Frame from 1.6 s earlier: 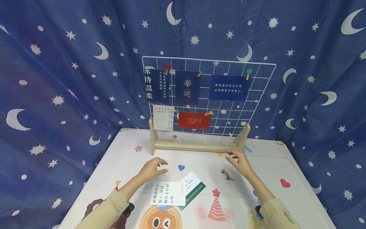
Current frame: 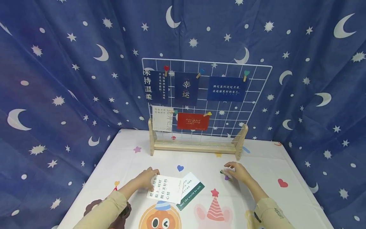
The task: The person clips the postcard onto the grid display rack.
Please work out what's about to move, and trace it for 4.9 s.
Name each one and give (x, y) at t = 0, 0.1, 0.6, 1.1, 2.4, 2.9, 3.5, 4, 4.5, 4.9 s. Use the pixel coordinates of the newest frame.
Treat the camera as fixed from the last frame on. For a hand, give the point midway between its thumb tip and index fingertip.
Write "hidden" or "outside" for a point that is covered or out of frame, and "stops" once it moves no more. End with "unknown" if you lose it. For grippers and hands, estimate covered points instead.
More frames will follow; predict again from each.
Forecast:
white postcard with green Chinese text: (165, 189) (165, 188) (167, 185) (169, 184) (172, 177) (172, 176) (172, 173) (174, 173) (180, 168) (185, 165)
left hand: (156, 184) (156, 182) (159, 177) (160, 175) (163, 169) (165, 166) (167, 163) (168, 162) (174, 157) (180, 155)

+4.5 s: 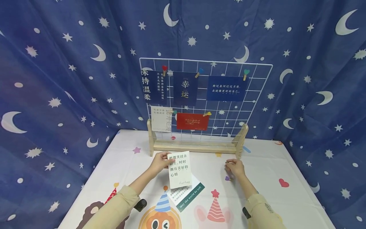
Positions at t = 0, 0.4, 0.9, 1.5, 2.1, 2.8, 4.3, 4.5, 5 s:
white postcard with green Chinese text: (180, 169) (185, 166) (191, 163) (196, 158) (203, 148) (212, 133) (223, 118) (226, 118) (229, 116)
wooden clip with green heart: (226, 167) (227, 166) (228, 166) (227, 163) (229, 156) (237, 137) (240, 110) (243, 109) (247, 105)
left hand: (174, 158) (180, 156) (186, 153) (192, 149) (198, 140) (206, 125) (217, 110) (220, 109) (224, 108)
right hand: (226, 163) (226, 162) (228, 162) (229, 161) (231, 153) (239, 136) (243, 108) (246, 106) (251, 103)

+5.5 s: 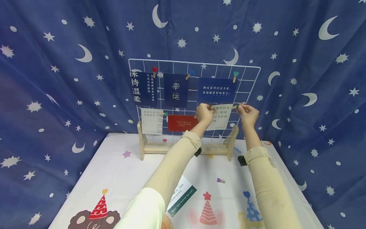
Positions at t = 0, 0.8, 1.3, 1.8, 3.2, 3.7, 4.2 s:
left hand: (214, 109) (213, 108) (210, 109) (208, 110) (199, 130) (184, 146) (176, 164)
right hand: (239, 105) (237, 106) (236, 106) (240, 107) (230, 126) (226, 143) (221, 158)

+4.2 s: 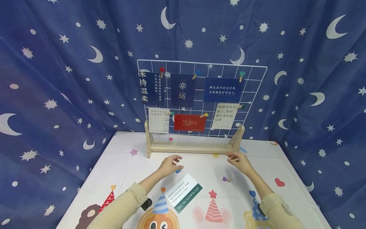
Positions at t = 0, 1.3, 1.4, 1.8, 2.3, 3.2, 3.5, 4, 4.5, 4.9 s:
white postcard with dark green stripe: (184, 193) (184, 193) (183, 193) (179, 178) (177, 151) (183, 146) (188, 148) (196, 150) (201, 146) (203, 144)
wooden clip with purple heart: (226, 179) (225, 180) (225, 180) (225, 178) (224, 169) (221, 164) (219, 161) (221, 152) (224, 141) (224, 139)
left hand: (182, 162) (176, 192) (174, 191) (173, 177) (169, 154) (174, 144) (178, 146) (186, 148) (190, 146) (193, 144)
right hand: (227, 157) (223, 179) (223, 179) (223, 181) (222, 170) (217, 163) (217, 161) (219, 151) (222, 140) (223, 139)

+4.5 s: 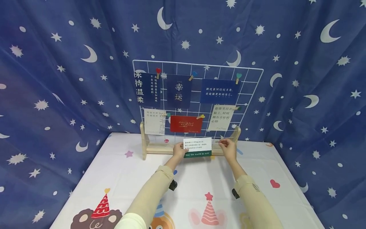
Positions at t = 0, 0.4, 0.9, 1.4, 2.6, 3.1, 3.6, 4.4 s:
left hand: (186, 147) (189, 145) (192, 143) (190, 143) (189, 140) (188, 140) (187, 140) (190, 141)
right hand: (219, 142) (220, 140) (222, 138) (222, 135) (219, 134) (217, 133) (219, 134) (222, 134)

